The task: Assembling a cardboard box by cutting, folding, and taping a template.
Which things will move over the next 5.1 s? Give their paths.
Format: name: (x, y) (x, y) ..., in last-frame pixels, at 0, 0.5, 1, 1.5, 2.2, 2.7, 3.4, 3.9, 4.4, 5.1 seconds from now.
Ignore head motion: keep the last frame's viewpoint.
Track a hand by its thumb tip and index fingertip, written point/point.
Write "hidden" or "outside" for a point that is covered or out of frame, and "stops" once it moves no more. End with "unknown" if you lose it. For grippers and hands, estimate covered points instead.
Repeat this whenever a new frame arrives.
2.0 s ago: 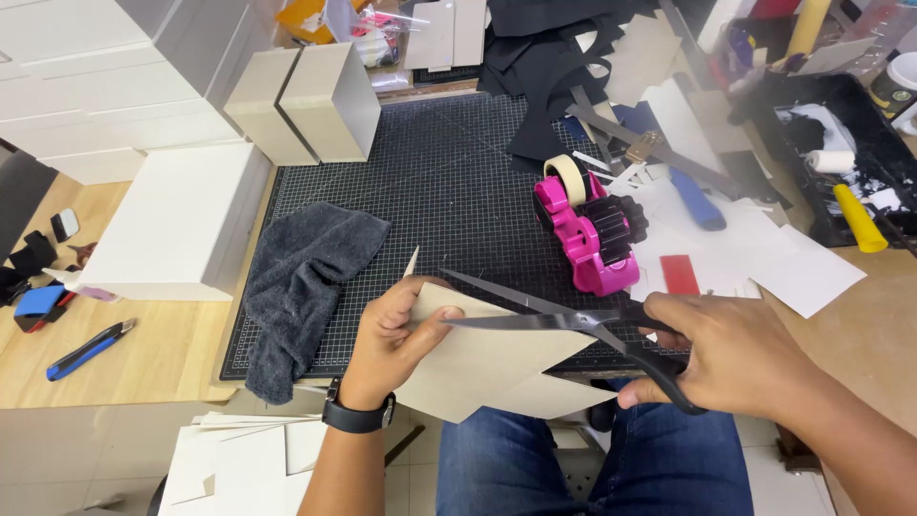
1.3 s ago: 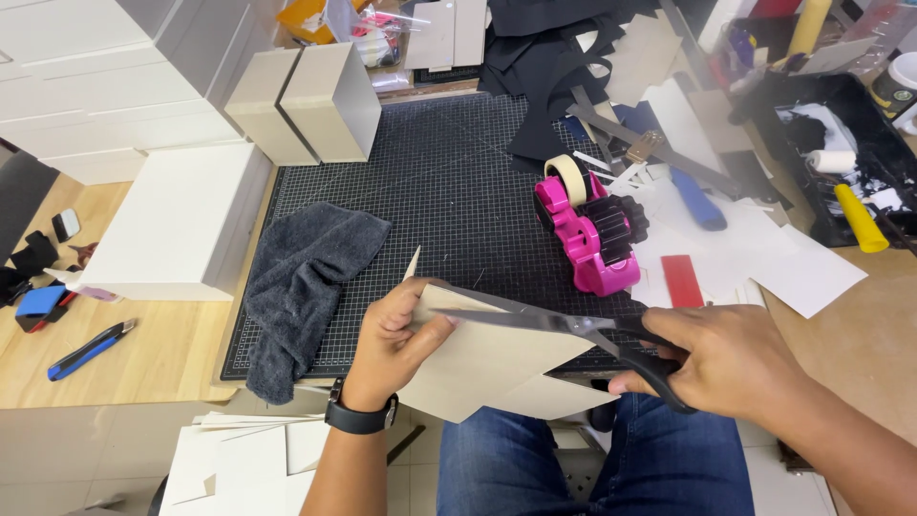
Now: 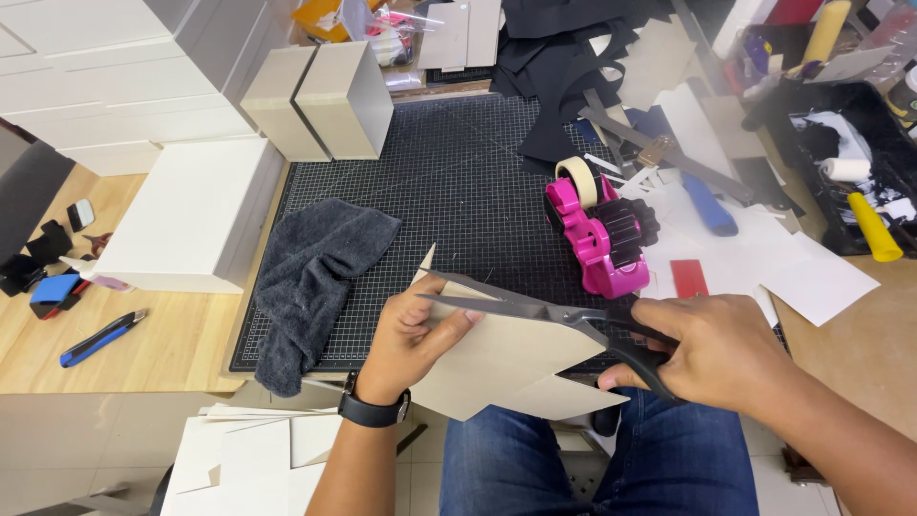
black-handled scissors: (572, 315) (570, 316) (644, 263) (802, 256) (786, 251) stops
beige and white cardboard box template: (502, 358) (503, 355) (503, 352) (469, 342) (412, 241) (466, 263) (463, 286) (462, 293) (462, 295) (470, 302)
left hand: (474, 313)/(475, 316) (474, 313)/(471, 308) (466, 308)/(473, 289) (413, 302)/(410, 289) (344, 314)/(313, 285) (318, 294)/(305, 260) (313, 250)/(308, 225) (326, 248)/(324, 228) (330, 248)/(327, 231) (338, 249)/(336, 227)
right hand: (603, 383)/(670, 346) (603, 378)/(673, 352) (642, 334)/(678, 328) (804, 302)/(847, 295) (533, 366)/(535, 303) (493, 375)/(497, 316) (591, 273)/(620, 218) (594, 276)/(614, 229) (593, 276)/(608, 230) (592, 273)/(604, 231)

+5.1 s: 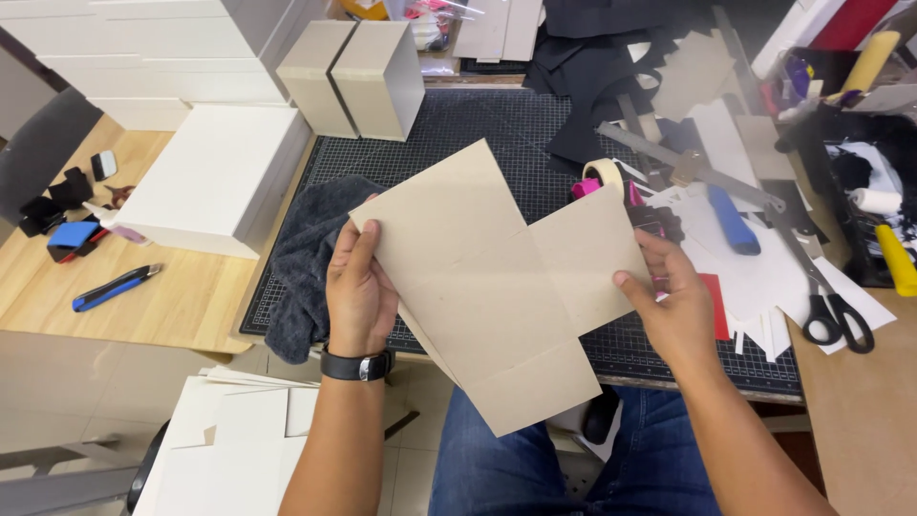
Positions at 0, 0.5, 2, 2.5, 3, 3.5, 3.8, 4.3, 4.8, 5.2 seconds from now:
beige and white cardboard box template: (494, 291) (513, 276) (514, 282) (500, 305) (488, 310) (471, 245) (504, 285) (502, 324) (483, 288) (488, 272)
left hand: (370, 223)/(370, 202) (403, 225)/(403, 186) (408, 218)/(414, 198) (391, 217)/(407, 198) (383, 216)/(397, 191) (355, 249)/(353, 225) (392, 345)/(396, 340) (411, 349)/(417, 346) (372, 349)/(368, 341) (395, 386)/(373, 356)
right hand: (620, 276)/(636, 236) (644, 263)/(665, 233) (654, 281)/(674, 251) (650, 383)/(660, 350) (614, 398)/(622, 366) (662, 243)/(673, 231) (646, 206)/(626, 198) (614, 243)/(596, 241) (626, 199)/(594, 247) (571, 162)/(571, 178)

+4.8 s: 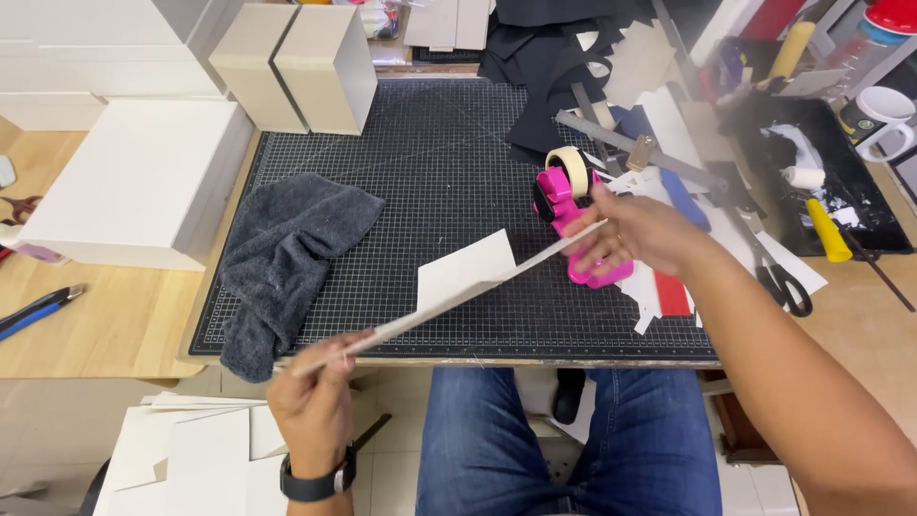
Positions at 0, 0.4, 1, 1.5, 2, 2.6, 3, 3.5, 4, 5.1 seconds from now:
beige and white cardboard box template: (461, 287) (467, 270) (470, 271) (485, 248) (466, 303) (487, 286) (497, 282) (488, 270) (488, 272) (483, 259)
left hand: (349, 363)/(345, 354) (378, 399)/(352, 370) (383, 405)/(374, 393) (502, 437)/(465, 457) (450, 282)/(408, 196) (467, 260)/(481, 243) (488, 257)/(521, 245) (488, 289)/(533, 258) (489, 306)/(538, 270) (493, 289)/(532, 264)
right hand: (596, 187)/(566, 237) (543, 152)/(542, 169) (533, 170)/(546, 172) (504, 183)/(486, 177) (447, 250)/(454, 264) (571, 310)/(571, 286) (536, 338)/(550, 298) (524, 342)/(563, 245) (521, 345)/(557, 254) (520, 330)/(554, 241)

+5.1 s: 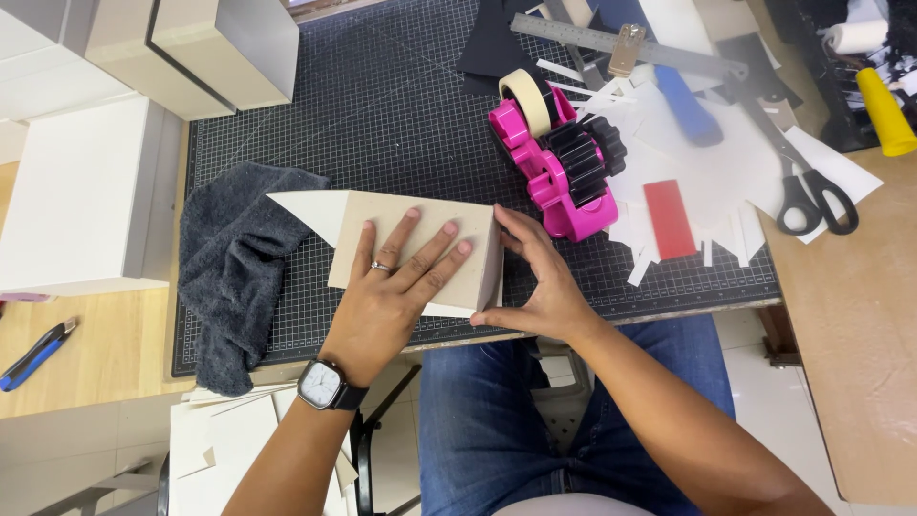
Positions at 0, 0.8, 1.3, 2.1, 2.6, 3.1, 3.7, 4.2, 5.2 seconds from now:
beige and white cardboard box template: (413, 249) (407, 247) (408, 247) (405, 245) (405, 247) (407, 247) (398, 235) stops
left hand: (433, 281)/(470, 246) (482, 334)/(474, 254) (479, 322)/(470, 252) (476, 319)/(466, 256) (476, 319)/(471, 255) (478, 315)/(472, 255) (471, 296)/(460, 237) stops
right hand: (472, 322)/(497, 210) (478, 319)/(501, 208) (473, 320)/(496, 212) (475, 317)/(496, 217) (474, 317)/(495, 215) (475, 319)/(493, 214) (469, 300)/(481, 198) stops

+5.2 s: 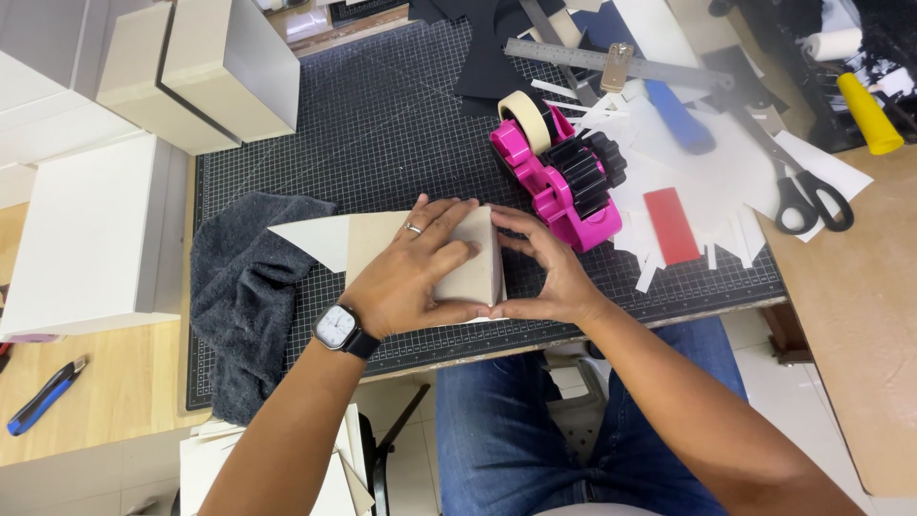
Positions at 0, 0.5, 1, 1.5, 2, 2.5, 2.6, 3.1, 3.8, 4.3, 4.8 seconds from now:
left hand: (488, 312)/(474, 254) (490, 310)/(477, 255) (493, 310)/(490, 278) (493, 303)/(492, 280) (497, 303)/(495, 277) (495, 306)/(491, 277) stops
right hand: (487, 316)/(491, 218) (488, 317)/(492, 219) (490, 317)/(495, 219) (489, 317)/(495, 225) (488, 317)/(495, 226) (488, 314)/(495, 247) stops

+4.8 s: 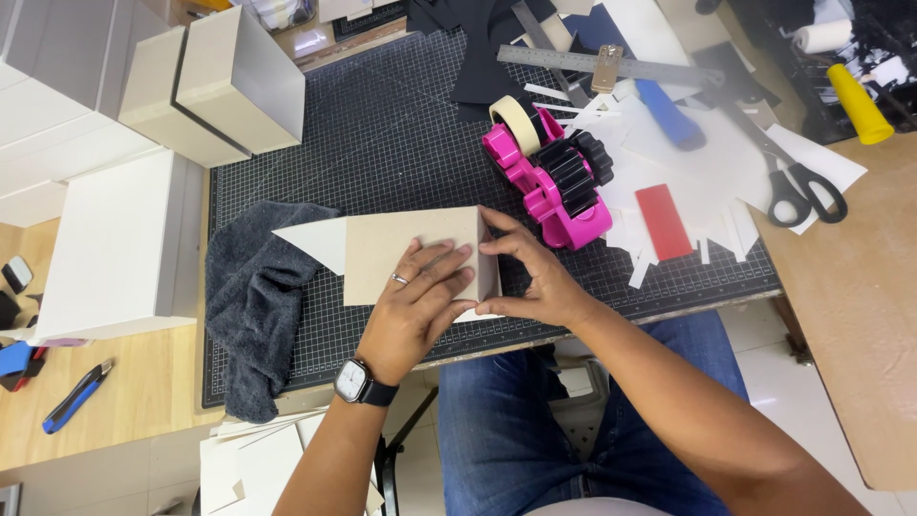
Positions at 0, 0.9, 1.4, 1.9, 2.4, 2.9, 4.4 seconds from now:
small piece of masking tape: hidden hidden hidden hidden hidden (575, 199) (491, 279)
left hand: (478, 302)/(472, 276) (476, 295)/(473, 288) (471, 288)/(476, 273) (460, 278)/(475, 269) (459, 284)/(475, 250) (459, 280)/(473, 245) (473, 286)/(476, 240)
right hand: (477, 309)/(481, 250) (478, 310)/(482, 248) (478, 328)/(479, 256) (599, 171)/(635, 151) (576, 124)/(573, 135) (589, 116)/(589, 116) (509, 278)/(497, 276)

